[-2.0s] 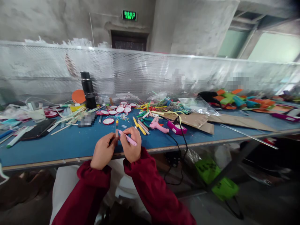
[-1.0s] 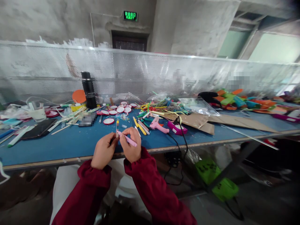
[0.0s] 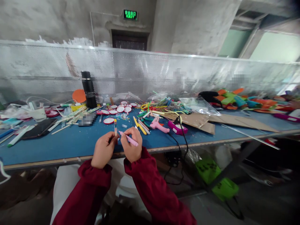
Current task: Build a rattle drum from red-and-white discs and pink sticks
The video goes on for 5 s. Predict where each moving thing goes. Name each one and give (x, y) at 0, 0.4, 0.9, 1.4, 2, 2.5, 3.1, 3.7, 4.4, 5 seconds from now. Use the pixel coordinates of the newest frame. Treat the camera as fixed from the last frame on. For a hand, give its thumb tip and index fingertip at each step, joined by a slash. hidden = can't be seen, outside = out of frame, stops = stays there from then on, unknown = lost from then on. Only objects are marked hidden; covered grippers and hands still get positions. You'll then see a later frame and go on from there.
craft stick with yellow tip: (116, 130) (116, 130) (117, 130) (117, 130) (117, 130) (117, 130) (117, 130) (117, 130) (117, 130) (109, 127)
left hand: (118, 136)/(119, 140) (118, 136)/(119, 141) (118, 136)/(119, 141) (118, 137)/(119, 141) (118, 137)/(119, 141) (118, 137)/(119, 141) (118, 137)/(119, 141) (118, 137)/(119, 141) (118, 137)/(119, 141) (112, 133)/(113, 139)
right hand: (124, 133)/(125, 137) (123, 133)/(124, 137) (122, 134)/(123, 138) (122, 134)/(123, 138) (122, 133)/(123, 138) (123, 133)/(124, 137) (123, 133)/(124, 138) (122, 133)/(124, 137) (123, 133)/(123, 136) (127, 141)/(123, 135)

